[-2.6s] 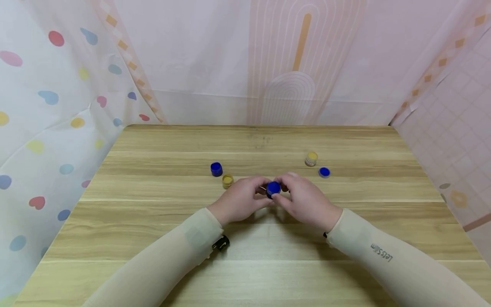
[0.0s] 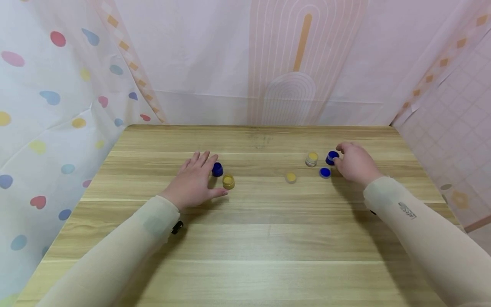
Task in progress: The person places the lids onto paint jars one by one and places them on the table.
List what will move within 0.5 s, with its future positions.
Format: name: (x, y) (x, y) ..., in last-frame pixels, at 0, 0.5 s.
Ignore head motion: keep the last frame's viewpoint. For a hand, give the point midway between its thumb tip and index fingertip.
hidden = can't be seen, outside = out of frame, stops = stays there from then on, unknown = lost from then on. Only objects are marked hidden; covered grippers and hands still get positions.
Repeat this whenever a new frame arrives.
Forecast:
right hand: (322, 155) (310, 169)

